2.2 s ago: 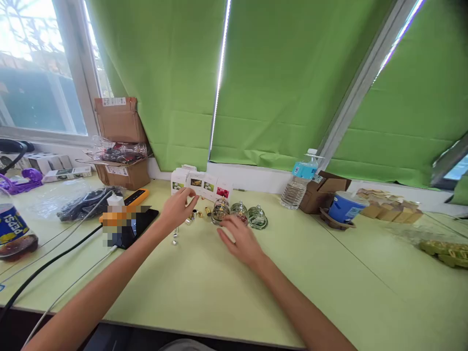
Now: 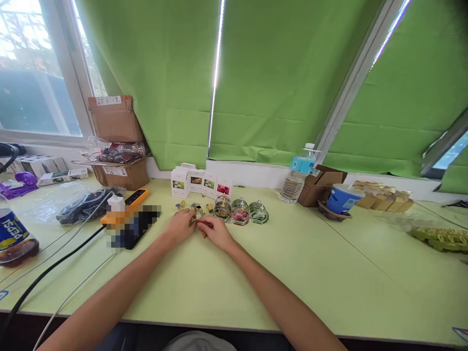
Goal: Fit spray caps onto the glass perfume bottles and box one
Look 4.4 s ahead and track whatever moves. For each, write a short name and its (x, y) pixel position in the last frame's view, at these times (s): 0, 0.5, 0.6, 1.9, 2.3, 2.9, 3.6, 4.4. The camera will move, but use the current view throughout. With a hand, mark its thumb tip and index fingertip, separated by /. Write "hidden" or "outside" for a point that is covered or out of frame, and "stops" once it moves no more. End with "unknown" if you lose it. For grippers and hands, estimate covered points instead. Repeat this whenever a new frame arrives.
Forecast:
round glass perfume bottle with pink label: (240, 215) (240, 215) (240, 215) (240, 215) (240, 215) (245, 217) (243, 216) (240, 226)
small gold spray pump with tube: (195, 220) (202, 217) (202, 216) (208, 214) (253, 196) (250, 204) (249, 206) (243, 205)
left hand: (194, 222)/(195, 221) (201, 216)/(203, 217) (204, 215)/(205, 219) (208, 213)/(212, 225) (233, 235)/(232, 231) (245, 234)/(241, 217) (247, 237)/(241, 213) (241, 233)/(237, 228)
right hand: (198, 225)/(195, 226) (201, 221)/(203, 219) (203, 220)/(206, 219) (210, 218)/(206, 216) (253, 193)/(252, 192) (252, 205)/(251, 206) (248, 207)/(250, 209) (243, 209)/(243, 209)

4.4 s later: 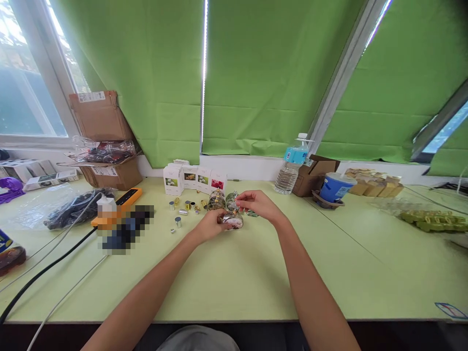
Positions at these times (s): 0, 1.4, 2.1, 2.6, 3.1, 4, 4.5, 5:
small gold spray pump with tube: (236, 200) (236, 210) (234, 213) (232, 214) (237, 213) (246, 213) stops
right hand: (235, 204)/(236, 204) (236, 212)/(238, 213) (235, 214)/(235, 215) (233, 214)/(240, 216) (232, 210)/(237, 219) (244, 211)/(247, 216) (248, 251)/(246, 238) (244, 221)/(242, 218)

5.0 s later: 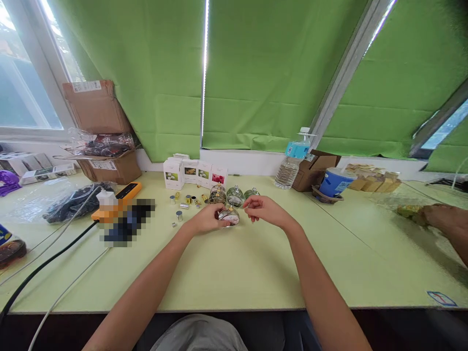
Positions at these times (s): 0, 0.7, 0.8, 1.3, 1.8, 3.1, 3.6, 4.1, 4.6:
small gold spray pump with tube: (244, 207) (226, 201) (224, 204) (227, 206) (229, 207) (227, 206) hidden hidden hidden
left hand: (233, 224)/(225, 219) (232, 224)/(229, 217) (232, 224)/(231, 215) (232, 223)/(224, 219) (231, 223)/(223, 219) (231, 223)/(224, 218) (233, 224)/(228, 217) (235, 207)/(237, 208) (232, 205)/(233, 205)
right hand: (246, 214)/(244, 211) (230, 204)/(231, 202) (229, 207)/(232, 205) (231, 208)/(233, 206) (232, 208)/(233, 208) (229, 208)/(231, 205) (224, 210)/(234, 209) (228, 211)/(236, 209) (226, 223)/(231, 218)

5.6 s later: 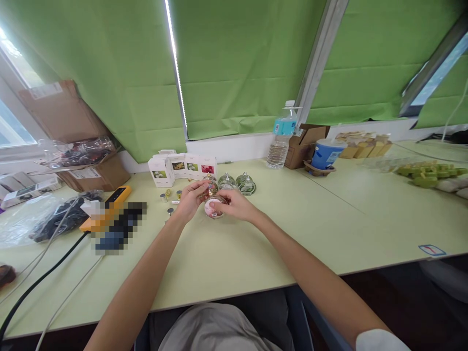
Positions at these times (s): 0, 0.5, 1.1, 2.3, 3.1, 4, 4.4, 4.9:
left hand: (209, 185)/(211, 183) (208, 187)/(210, 185) (209, 188)/(210, 186) (216, 192)/(217, 190) (217, 196)/(211, 193) (217, 190)/(218, 187) (214, 189)/(216, 189) (212, 191)/(216, 187)
right hand: (213, 206)/(220, 209) (212, 204)/(222, 207) (213, 204)/(223, 207) (212, 206)/(209, 198) (213, 205)/(211, 201) (212, 206)/(209, 197) stops

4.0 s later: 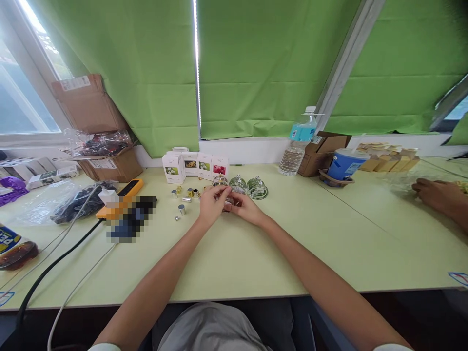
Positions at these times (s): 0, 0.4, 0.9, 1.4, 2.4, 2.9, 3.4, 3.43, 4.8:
left hand: (231, 191)/(231, 188) (227, 190)/(229, 189) (225, 192)/(229, 188) (229, 192)/(231, 189) (229, 187)/(229, 186) (229, 190)/(226, 186) (236, 209)/(234, 198) (236, 211)/(234, 199) (236, 213)/(235, 207)
right hand: (224, 207)/(220, 198) (224, 207)/(221, 197) (224, 207)/(220, 197) (224, 206)/(220, 197) (223, 207)/(220, 198) (224, 208)/(220, 199) (234, 205)/(230, 192) (235, 204)/(231, 190) (232, 196)/(228, 193)

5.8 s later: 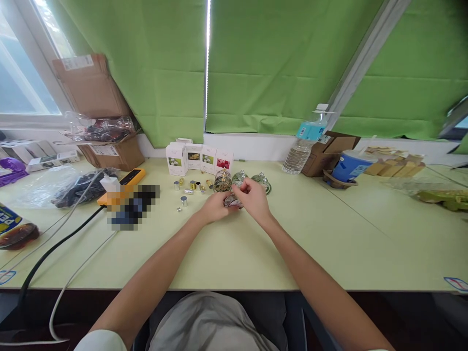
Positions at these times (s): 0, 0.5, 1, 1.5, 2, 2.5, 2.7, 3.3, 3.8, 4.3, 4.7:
round glass perfume bottle with pink label: (233, 200) (233, 200) (234, 202) (233, 202) (233, 202) (234, 201) (234, 201) (244, 203) (247, 200) stops
small gold spray pump with tube: (231, 190) (232, 190) (232, 190) (233, 189) (234, 189) (235, 188) (236, 188) (249, 186) (246, 183) stops
left hand: (237, 208)/(238, 202) (237, 208)/(236, 203) (238, 208)/(237, 202) (237, 208)/(238, 200) (237, 208)/(236, 203) (238, 208)/(237, 202) (239, 209)/(236, 203) (252, 202)/(246, 202) (252, 195)/(247, 199) (251, 191)/(244, 197) (250, 191)/(244, 195)
right hand: (234, 187)/(244, 195) (232, 188)/(248, 200) (235, 191)/(233, 190) (231, 188)/(242, 193) (232, 190)/(238, 190) (235, 191)/(233, 188) (237, 189)/(234, 183) (252, 178)/(247, 174) (248, 177)/(245, 173) stops

